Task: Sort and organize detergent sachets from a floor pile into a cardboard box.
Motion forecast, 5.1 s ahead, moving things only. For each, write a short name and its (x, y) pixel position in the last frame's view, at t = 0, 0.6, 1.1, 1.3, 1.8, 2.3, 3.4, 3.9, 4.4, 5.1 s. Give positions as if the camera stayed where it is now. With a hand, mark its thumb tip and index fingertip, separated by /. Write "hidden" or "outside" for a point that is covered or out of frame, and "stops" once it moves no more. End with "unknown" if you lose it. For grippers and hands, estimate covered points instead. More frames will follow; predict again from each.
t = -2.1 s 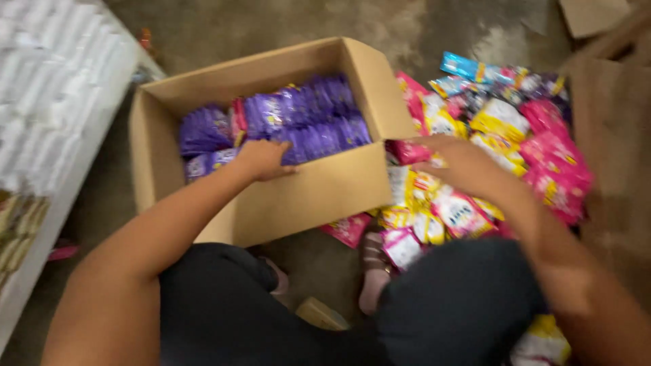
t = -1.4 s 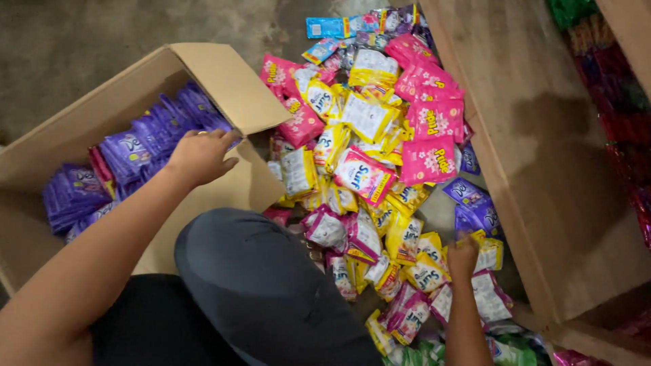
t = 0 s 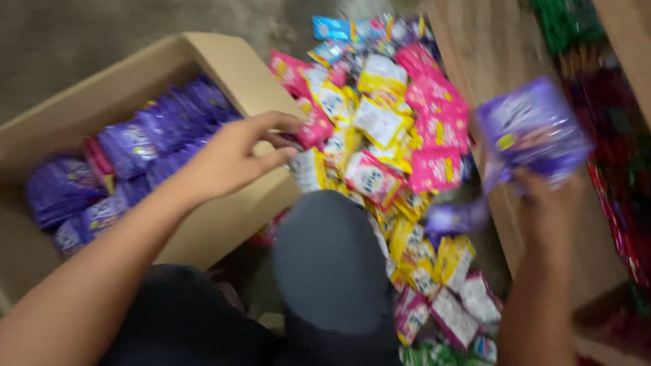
strip of purple Del sachets: (524, 142) (212, 87) (192, 132) (192, 133) (136, 134) (125, 128) (193, 150) (160, 153) (160, 119) (196, 142)
left hand: (292, 157)/(301, 129) (121, 69)/(175, 72) (103, 100)/(161, 95) (138, 107)/(163, 90) (24, 90)/(78, 72) outside (153, 119)/(176, 93) outside/(40, 70) (10, 83)/(69, 64) (181, 136)/(184, 101)
right hand: (513, 175)/(529, 149) (161, 74)/(145, 23) (162, 125)/(169, 99) (162, 151)/(163, 109) (179, 153)/(181, 136) (233, 155)/(227, 143) (135, 93)/(132, 73) (230, 192)/(227, 189) (168, 85)/(163, 94) (136, 74)/(145, 73)

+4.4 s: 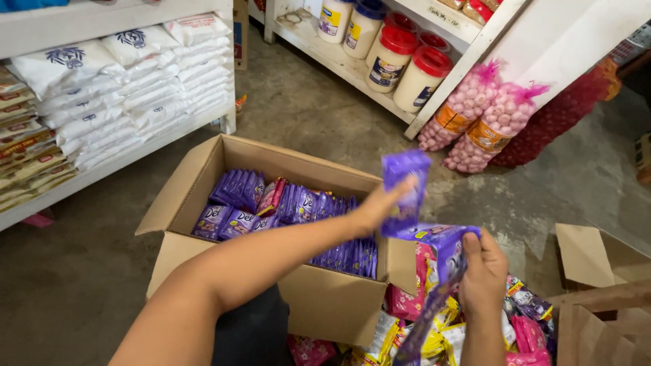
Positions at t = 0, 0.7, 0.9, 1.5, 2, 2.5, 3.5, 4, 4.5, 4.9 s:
strip of purple Del sachets: (427, 234) (431, 258) (422, 243) (412, 223) (396, 229) (415, 226) (420, 252) (409, 209) (426, 232) (436, 249)
left hand: (407, 179)/(419, 185) (440, 253)/(449, 239) (415, 206)/(430, 209) (383, 153)/(409, 160) (379, 155)/(409, 159) (382, 167)/(397, 169) (425, 236)/(434, 235) (381, 167)/(390, 166) (417, 226)/(424, 217) (433, 236)/(445, 230)
right hand: (470, 235)/(459, 234) (462, 220)/(461, 221) (463, 233)/(446, 225) (442, 248)/(434, 244) (411, 281)/(401, 277) (467, 252)/(460, 243) (451, 227)/(452, 218) (447, 264)/(442, 252) (468, 231)/(466, 232) (478, 226)/(476, 229)

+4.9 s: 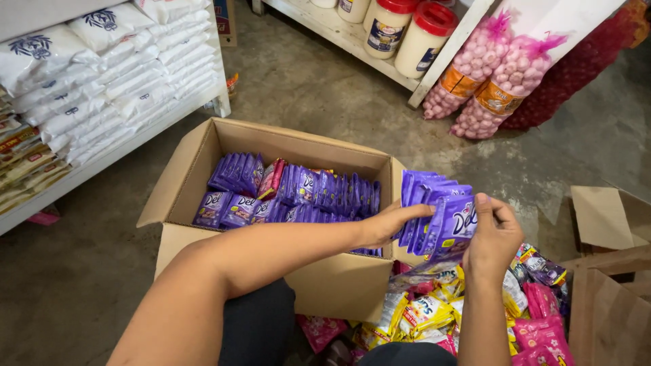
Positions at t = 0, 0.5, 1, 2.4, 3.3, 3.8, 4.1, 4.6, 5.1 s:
strip of purple Del sachets: (437, 224) (429, 220) (410, 182) (431, 225) (421, 207) (417, 192) (426, 204) (418, 200) (410, 202)
left hand: (433, 211)/(446, 203) (424, 208)/(432, 204) (387, 149)/(400, 150) (420, 206)/(432, 217) (413, 189)/(425, 198) (397, 175)/(409, 180) (410, 196)/(419, 199) (404, 186)/(415, 188) (396, 169)/(411, 188)
right hand: (481, 197)/(480, 200) (457, 200)/(459, 187) (435, 236)/(430, 230) (469, 199)/(482, 184) (484, 208)/(463, 210) (448, 219)/(446, 213) (510, 204)/(497, 203) (453, 202)/(433, 195) (434, 205)/(411, 198)

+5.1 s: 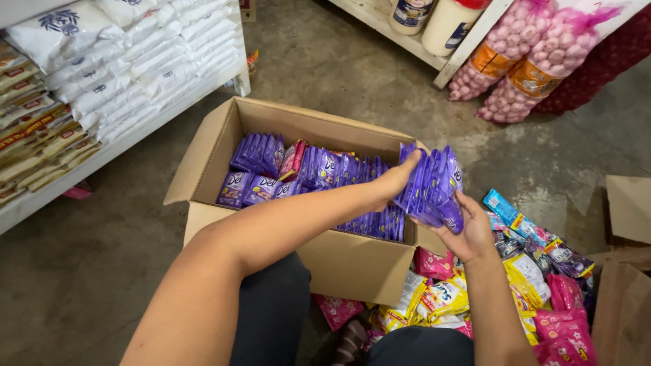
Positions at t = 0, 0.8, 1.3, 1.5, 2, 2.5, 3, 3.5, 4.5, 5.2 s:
strip of purple Del sachets: (431, 188) (420, 188) (416, 186) (406, 179) (363, 157) (314, 143) (279, 140) (288, 137) (268, 138) (264, 144)
left hand: (419, 153)/(433, 173) (422, 177)/(427, 180) (419, 167)/(431, 181) (412, 162)/(421, 173) (362, 149)/(366, 148) (299, 127)/(306, 126) (274, 117)/(270, 119) (280, 118)/(267, 111) (269, 138)/(261, 123) (283, 166)/(285, 142)
right hand: (458, 192)/(434, 184) (451, 181)/(432, 175) (456, 171)/(421, 168) (439, 164)/(407, 162) (380, 153)/(363, 151) (327, 133)/(315, 133) (291, 127)/(279, 127) (300, 129)/(291, 130) (278, 139)/(288, 128) (365, 134)/(368, 121)

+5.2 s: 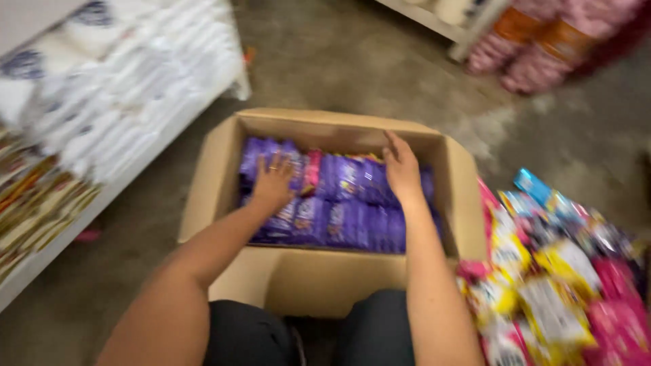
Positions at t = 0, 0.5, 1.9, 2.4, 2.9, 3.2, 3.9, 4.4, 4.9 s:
strip of purple Del sachets: (270, 163) (252, 155) stops
strip of pink Surf sachets: hidden outside hidden hidden hidden hidden (460, 285) outside outside
left hand: (294, 190)/(292, 161) (337, 188)/(363, 164) (321, 220)/(339, 212) (349, 217)/(365, 209) (502, 349)/(543, 321) outside/(563, 263) (434, 155)/(459, 169) (478, 261)/(482, 189) (449, 176)/(460, 180)
right hand: (385, 149)/(388, 132) (530, 230)/(544, 203) outside outside unknown

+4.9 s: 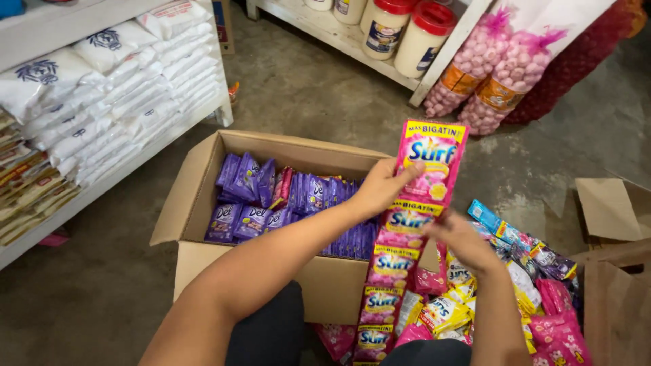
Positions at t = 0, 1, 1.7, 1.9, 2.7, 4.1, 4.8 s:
strip of pink Surf sachets: (405, 234) (420, 230) (390, 193) (386, 192) (424, 218) (394, 182) (349, 167)
left hand: (422, 168)/(430, 173) (418, 188)/(421, 199) (380, 137)/(386, 140) (365, 134)/(370, 137) (424, 196)/(425, 192) (379, 168)/(391, 170) (337, 162)/(334, 146)
right hand: (431, 220)/(424, 207) (473, 193)/(473, 188) (411, 235)/(402, 217) (423, 238)/(415, 230) (455, 181)/(460, 179) (412, 186)/(398, 183) (366, 165)/(347, 161)

